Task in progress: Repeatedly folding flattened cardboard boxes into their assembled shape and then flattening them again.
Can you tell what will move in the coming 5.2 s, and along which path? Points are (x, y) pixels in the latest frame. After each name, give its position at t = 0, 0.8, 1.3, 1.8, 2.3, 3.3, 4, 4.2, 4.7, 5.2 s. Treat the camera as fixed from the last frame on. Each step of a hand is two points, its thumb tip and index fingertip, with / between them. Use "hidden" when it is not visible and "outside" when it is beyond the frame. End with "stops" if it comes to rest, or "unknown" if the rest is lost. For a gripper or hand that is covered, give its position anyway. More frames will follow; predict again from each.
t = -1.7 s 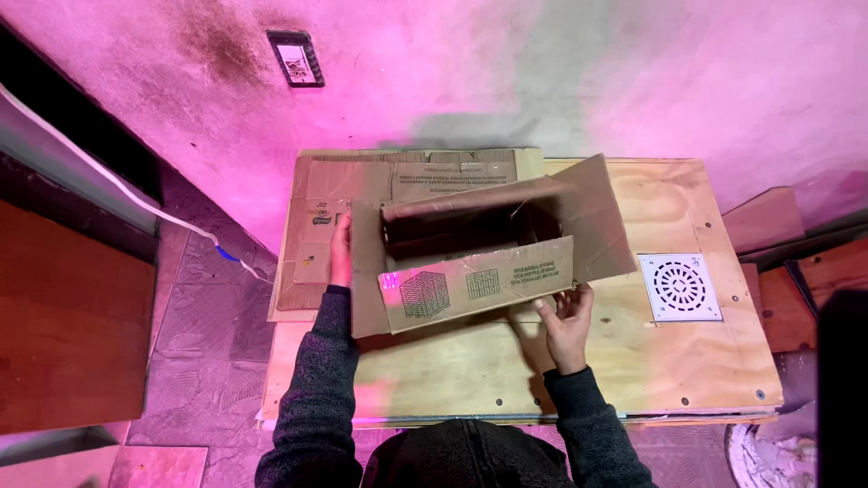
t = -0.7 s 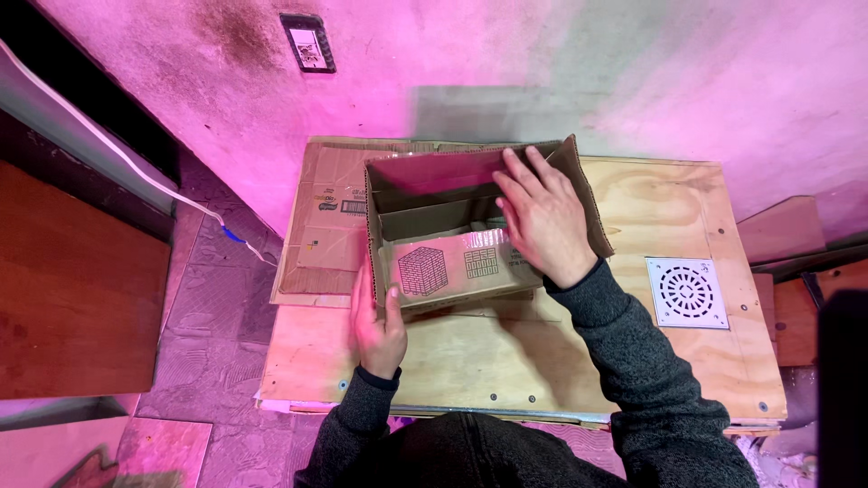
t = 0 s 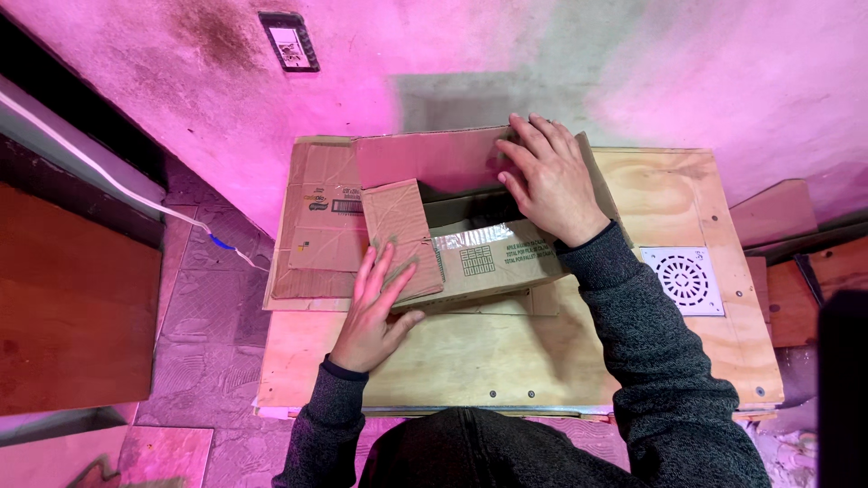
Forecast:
Natura cardboard box: (475, 228) (447, 230) (448, 231) (435, 216) (460, 222) (470, 226) (473, 237) (481, 236) (494, 244) (497, 257)
left hand: (422, 312)/(414, 266) (522, 246)/(518, 200) (514, 247)/(506, 245) (499, 262)/(506, 277) (374, 251)/(346, 209) (368, 277)/(379, 215) (475, 258)/(480, 234) (556, 269)/(545, 226) (551, 276)/(544, 256) (561, 295)/(555, 284)
right hand: (499, 175)/(500, 145) (540, 226)/(528, 194) (570, 245)/(553, 236) (515, 216)/(517, 202) (633, 179)/(614, 199) (504, 140)/(513, 143) (615, 259)/(596, 233) (624, 247)/(609, 247) (616, 248)/(608, 260) (550, 277)/(547, 257)

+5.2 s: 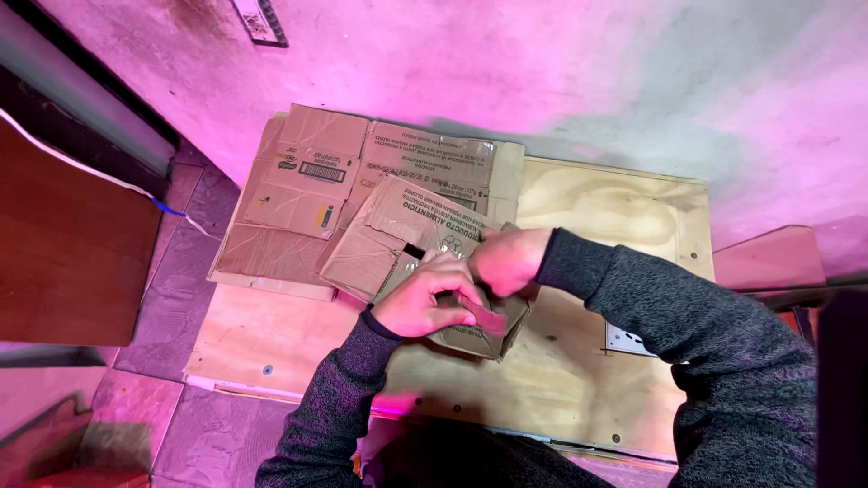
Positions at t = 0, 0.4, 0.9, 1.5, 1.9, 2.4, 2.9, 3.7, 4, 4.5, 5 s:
Natura cardboard box: (427, 264) (421, 269) (423, 264) (442, 204) (444, 282) (447, 284) (461, 267) (452, 271) (450, 275) (450, 285) (457, 280)
left hand: (477, 315)/(475, 303) (450, 278)/(447, 241) (370, 227)/(335, 199) (353, 265)/(296, 236) (347, 327)/(319, 269) (352, 295)/(342, 258) (360, 317)/(371, 258) (475, 307)/(468, 280) (509, 305)/(494, 273) (507, 323)/(491, 312) (494, 306)/(493, 280)
right hand: (485, 293)/(488, 272) (484, 257)/(473, 222) (514, 283)/(524, 254) (505, 302)/(549, 298) (499, 361)/(519, 328) (436, 246)/(442, 216) (443, 201)/(440, 177) (480, 279)/(463, 267) (575, 301)/(545, 278) (518, 291)/(519, 286) (527, 264)/(519, 258)

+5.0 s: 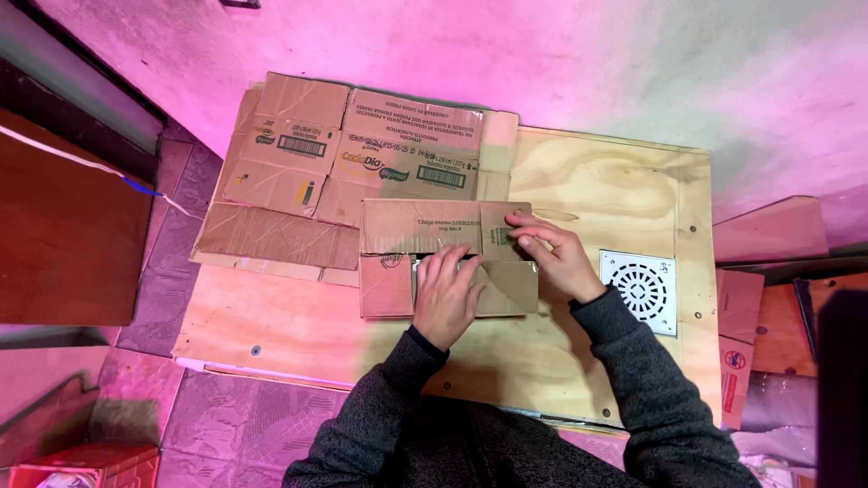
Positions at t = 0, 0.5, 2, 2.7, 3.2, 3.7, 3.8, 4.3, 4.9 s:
Natura cardboard box: (448, 259) (445, 261) (699, 193) stops
CadaDia cardboard box: (355, 157) (355, 157) (355, 157) (353, 160) (376, 180) (392, 214) (387, 218) (407, 243) (398, 224)
left hand: (483, 285)/(482, 259) (406, 277)/(362, 244) (494, 347)/(501, 326) (291, 165)/(267, 135) (282, 141)/(274, 135) (249, 183)/(261, 189) (257, 184)/(268, 190) (292, 188)/(268, 164) (338, 293)/(348, 266)
right hand: (517, 242)/(509, 236) (511, 288)/(530, 259) (668, 281)/(684, 284) (435, 196)/(465, 174) (488, 188)/(508, 177) (577, 259)/(571, 233) (566, 259)/(559, 229) (485, 274)/(519, 238) (502, 218)/(493, 173)

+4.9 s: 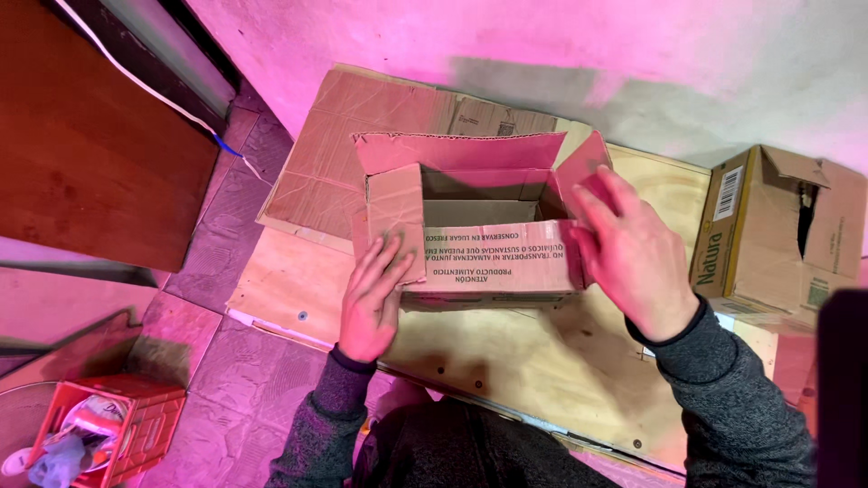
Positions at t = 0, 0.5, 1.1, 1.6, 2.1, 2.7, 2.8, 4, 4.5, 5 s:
CadaDia cardboard box: (475, 224) (464, 249) (446, 246) (417, 260) (458, 265) (472, 209) (466, 220) (458, 251) (457, 260) (455, 269)
left hand: (399, 280)/(414, 256) (451, 235)/(485, 167) (505, 319)/(494, 298) (477, 299)/(480, 263) (412, 247)/(383, 207) (358, 251)/(348, 210) (378, 243)/(362, 215) (483, 297)/(494, 256) (521, 304)/(521, 297) (511, 313)/(499, 309)
right hand: (575, 233)/(575, 187) (588, 303)/(599, 257) (516, 305)/(499, 293) (468, 275)/(463, 251) (515, 305)/(555, 284) (548, 312)/(572, 298) (527, 340)/(548, 304) (501, 280)/(505, 273) (521, 310)/(524, 277) (522, 291)/(525, 271)

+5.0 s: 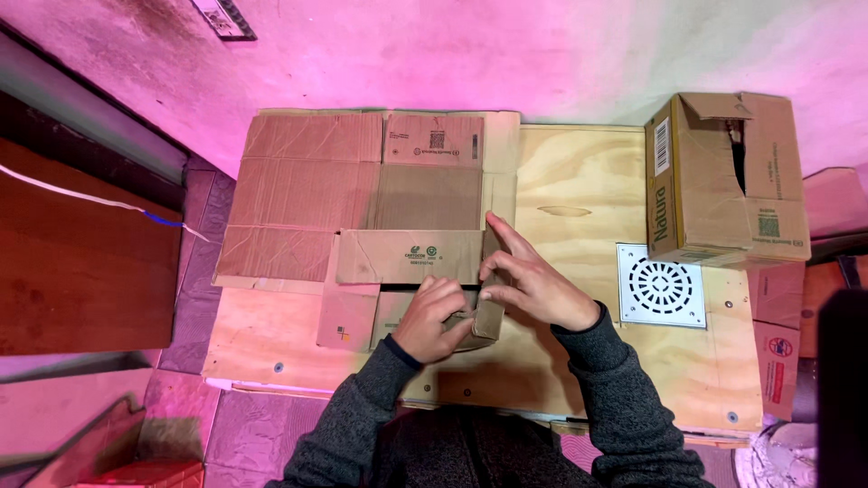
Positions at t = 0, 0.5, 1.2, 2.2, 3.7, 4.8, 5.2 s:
CadaDia cardboard box: (414, 287) (408, 298) (534, 273) (776, 149) stops
plain creased cardboard box: (355, 197) (355, 197) (355, 197) (355, 197) (386, 201) (457, 256) (447, 267)
left hand: (477, 319)/(464, 317) (424, 295)/(404, 272) (432, 283)/(427, 216) (414, 311)/(405, 273) (259, 202)/(219, 171) (384, 275)/(374, 254) (456, 238)/(447, 219)
right hand: (479, 296)/(477, 275) (507, 255)/(504, 246) (633, 343)/(656, 303) (631, 274)/(658, 259) (548, 256)/(598, 212) (582, 254)/(577, 193) (579, 261)/(581, 208)

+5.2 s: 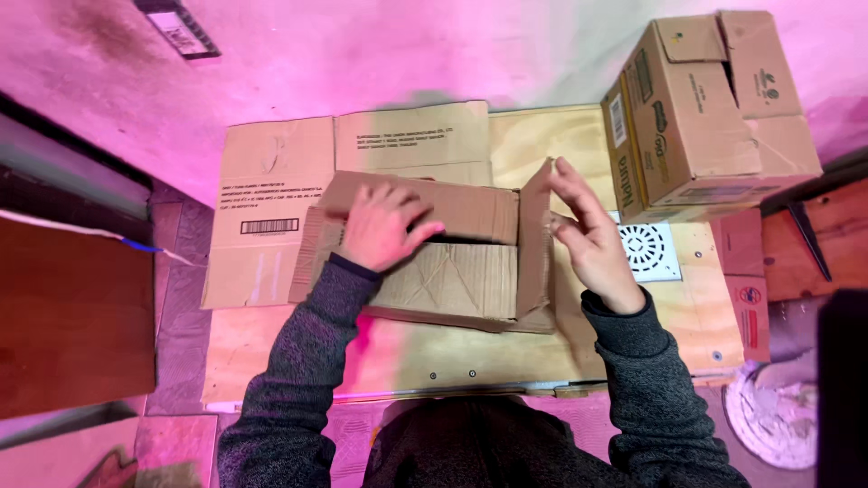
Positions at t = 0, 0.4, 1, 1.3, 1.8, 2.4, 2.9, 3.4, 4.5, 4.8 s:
plain creased cardboard box: (434, 251) (411, 255) (400, 267) (406, 270) (425, 241) (436, 221) (442, 224) (427, 222) (412, 229) (419, 231)
left hand: (439, 224)/(427, 208) (489, 291)/(476, 278) (461, 307)/(461, 298) (408, 268)/(408, 235) (318, 258)/(278, 212) (371, 275)/(318, 238) (415, 279)/(379, 235) (394, 279)/(378, 224) (444, 273)/(441, 234) (512, 279)/(512, 239)
right hand: (556, 227)/(551, 177) (479, 281)/(479, 247) (454, 280)/(457, 235) (527, 259)/(524, 241) (523, 318)/(564, 249) (558, 258)/(539, 211) (454, 215)/(431, 182) (440, 196)/(419, 170) (556, 196)/(538, 199) (527, 230)/(503, 226)

